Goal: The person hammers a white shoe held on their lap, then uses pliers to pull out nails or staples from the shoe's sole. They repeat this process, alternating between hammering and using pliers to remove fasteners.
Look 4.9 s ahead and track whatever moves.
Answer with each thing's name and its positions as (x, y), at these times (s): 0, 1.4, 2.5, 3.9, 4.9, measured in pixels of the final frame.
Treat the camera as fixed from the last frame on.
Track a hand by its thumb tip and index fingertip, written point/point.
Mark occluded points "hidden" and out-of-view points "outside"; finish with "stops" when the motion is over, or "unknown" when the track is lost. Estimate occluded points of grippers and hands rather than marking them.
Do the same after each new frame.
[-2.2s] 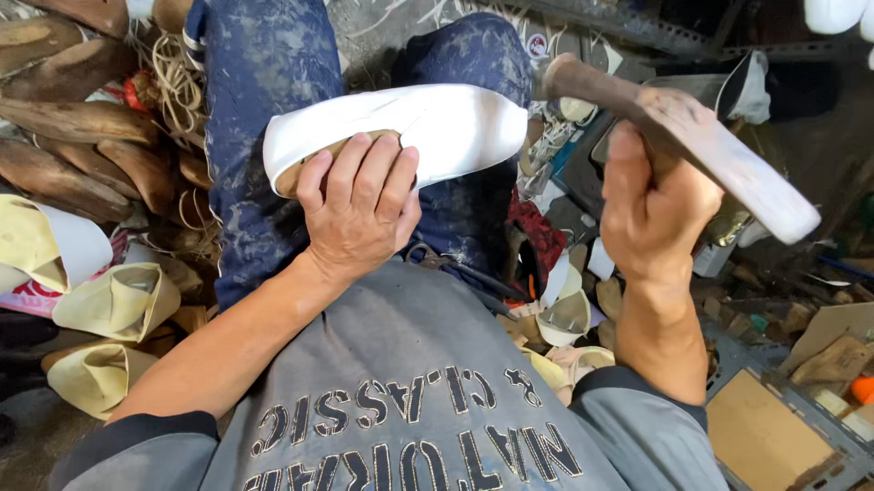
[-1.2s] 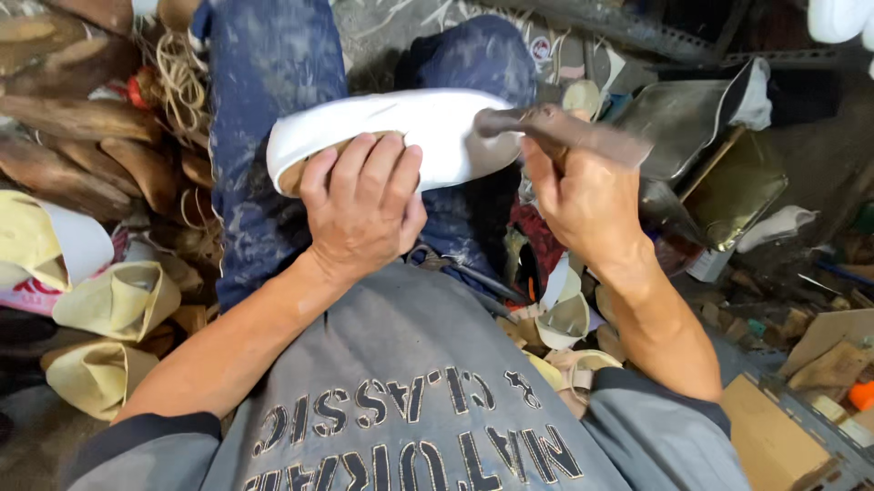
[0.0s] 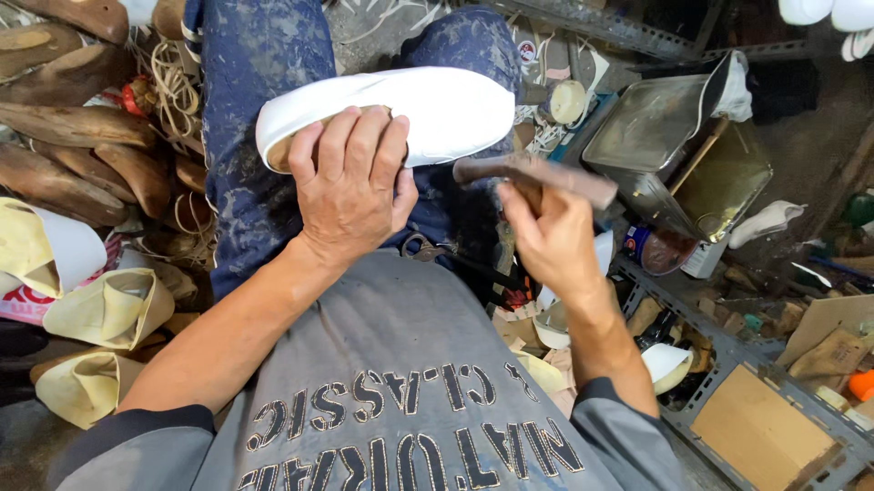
white shoe on wooden last: (388, 115) (395, 121) (347, 111) (375, 100) (373, 101)
cobbler's hammer: (538, 175) (624, 155) outside hidden hidden
left hand: (402, 165)/(405, 116) (406, 171)/(410, 133) (331, 162)/(346, 120) (293, 66)/(401, 50) (290, 64)/(397, 48)
right hand: (500, 185)/(509, 205) (579, 155)/(579, 150) outside (477, 47)/(484, 16) (478, 47)/(485, 15)

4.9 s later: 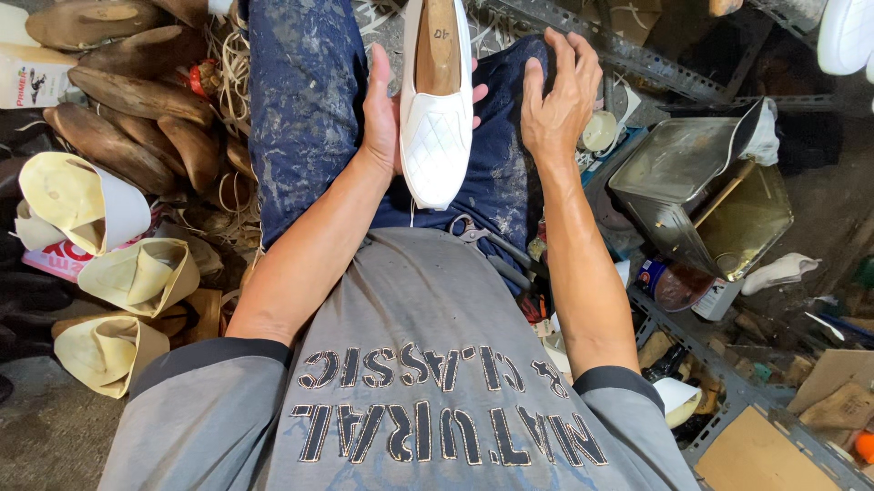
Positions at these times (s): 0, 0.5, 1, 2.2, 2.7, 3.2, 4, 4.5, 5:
white shoe on wooden last: (437, 98) (439, 100) (444, 103) (435, 89) (429, 86) (463, 98) (475, 94) (459, 89) (459, 90)
metal pincer pliers: (492, 245) (492, 245) (492, 245) (492, 245) (492, 245) (513, 244) (572, 182) (555, 144) (579, 149)
left hand: (372, 55)/(464, 54) (376, 57)/(468, 55) (383, 60)/(475, 60) (379, 54)/(461, 58) (378, 52)/(456, 55) (406, 118)/(467, 148) (529, 126)/(550, 55) (498, 117)/(527, 39) (509, 125)/(533, 54)
right hand: (538, 61)/(547, 34) (539, 62)/(550, 34) (539, 64)/(551, 34) (540, 62)/(551, 32) (547, 129)/(542, 114) (531, 251)/(513, 248) (559, 219)/(543, 202) (552, 178)/(523, 179) (590, 185)/(542, 191)

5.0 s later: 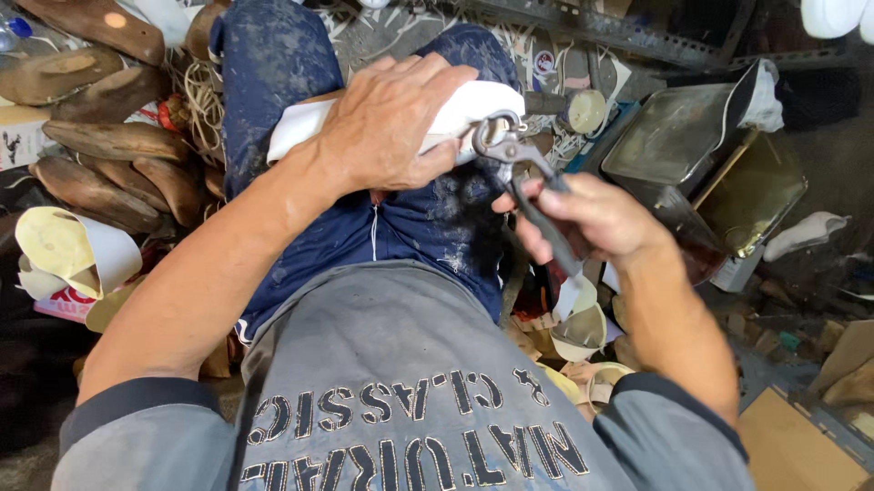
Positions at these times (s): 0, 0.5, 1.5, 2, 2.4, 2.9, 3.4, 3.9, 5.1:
white shoe on wooden last: (396, 120) (424, 132) (388, 145) (378, 141) (382, 132) (388, 133) (391, 149) stops
metal pincer pliers: (522, 175) (500, 243) (493, 191) (482, 199) (489, 180) (499, 162) (490, 202) (477, 198) (461, 260)
left hand: (456, 148)/(468, 71) (463, 96)/(442, 86) (438, 156)/(450, 98) (442, 145)/(443, 89) (432, 136)/(444, 80) (436, 136)/(449, 83) (448, 168)/(457, 118) (449, 141)/(458, 98) (459, 150)/(453, 116)
right hand: (542, 209)/(502, 212) (502, 267)/(483, 262) (522, 218)/(510, 169) (488, 230)/(493, 211) (504, 210)/(499, 168) (512, 182)/(517, 159) (496, 212)/(508, 210) (484, 227)/(491, 224) (473, 279)/(467, 287)

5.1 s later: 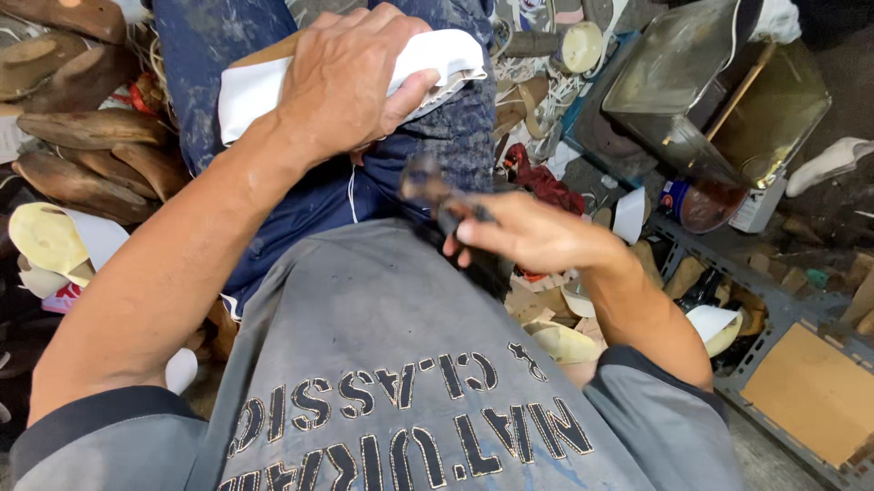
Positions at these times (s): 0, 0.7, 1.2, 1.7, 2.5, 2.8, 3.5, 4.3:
white shoe on wooden last: (355, 82) (360, 91) (350, 87) (345, 60) (349, 78) (349, 79) (316, 60) (321, 67)
cobbler's hammer: hidden hidden hidden hidden (472, 66) (459, 52) (524, 78) (501, 51)
metal pincer pliers: (448, 205) (461, 155) (442, 213) stops
left hand: (431, 78)/(421, 38) (436, 100)/(435, 53) (451, 77)/(414, 52) (381, 82)/(389, 5) (383, 80)/(398, 13) (387, 84)/(405, 15) (417, 58)/(364, 17) (422, 68)/(367, 35)
right hand: (460, 221)/(456, 232) (468, 179)/(468, 196) (479, 143)/(470, 112) unknown

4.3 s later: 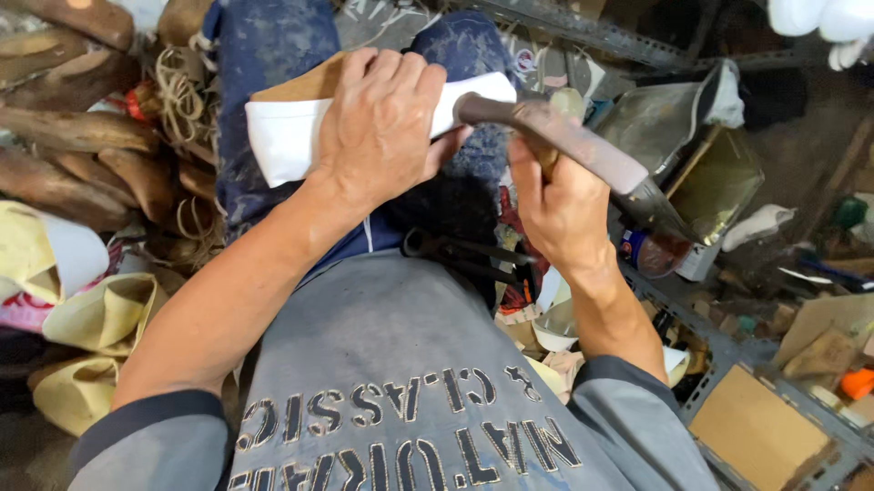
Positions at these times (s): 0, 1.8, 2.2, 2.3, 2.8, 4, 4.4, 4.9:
white shoe on wooden last: (380, 117) (376, 112) (357, 101) (356, 87) (363, 103) (394, 127) (434, 128) (454, 160)
metal pincer pliers: (457, 252) (457, 252) (457, 252) (457, 252) (457, 252) (506, 234) (494, 188) (552, 202)
left hand: (469, 130)/(427, 97) (393, 180)/(391, 165) (290, 89)/(362, 42) (295, 73)/(373, 38) (297, 84)/(382, 69) (359, 195)/(416, 196) (440, 146)/(439, 75) (495, 179)/(511, 113)

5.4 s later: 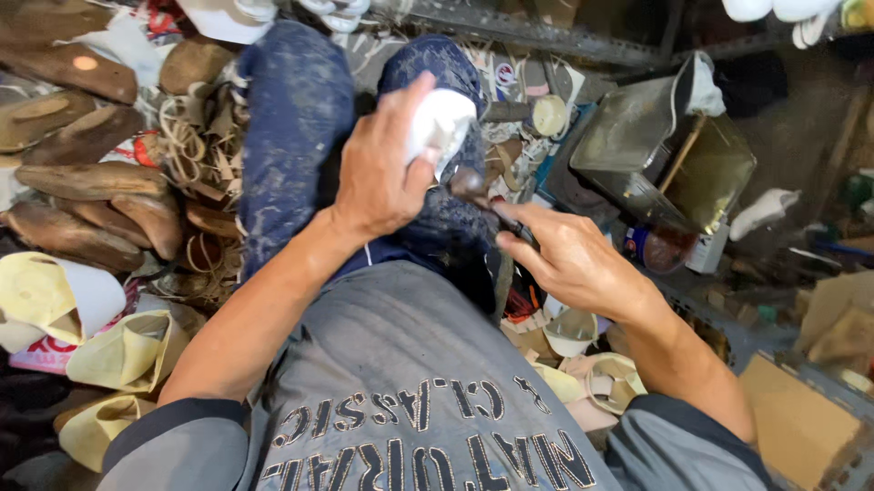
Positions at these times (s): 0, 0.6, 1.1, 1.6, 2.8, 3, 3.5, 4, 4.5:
white shoe on wooden last: (430, 134) (420, 134) (433, 149) (411, 138) (423, 165) (426, 169) (413, 155) (404, 139) (384, 158)
metal pincer pliers: (494, 209) (471, 170) (517, 180) (467, 209) (508, 224) (516, 229) (498, 213) (464, 192) (466, 227)
left hand: (431, 151)/(424, 82) (410, 143)/(430, 88) (441, 172)/(446, 107) (408, 144)/(419, 92) (444, 190)/(460, 142) (443, 191)/(461, 135) (430, 187)/(430, 95) (415, 172)/(419, 99) (417, 199)/(414, 134)
right hand: (501, 241)/(509, 235) (486, 191)/(460, 207) (543, 210)/(542, 196) (472, 226)/(460, 231) (513, 246)/(484, 250) (529, 261)/(529, 267) (498, 238)/(498, 253) (465, 220)/(469, 194) (469, 236)/(467, 221)

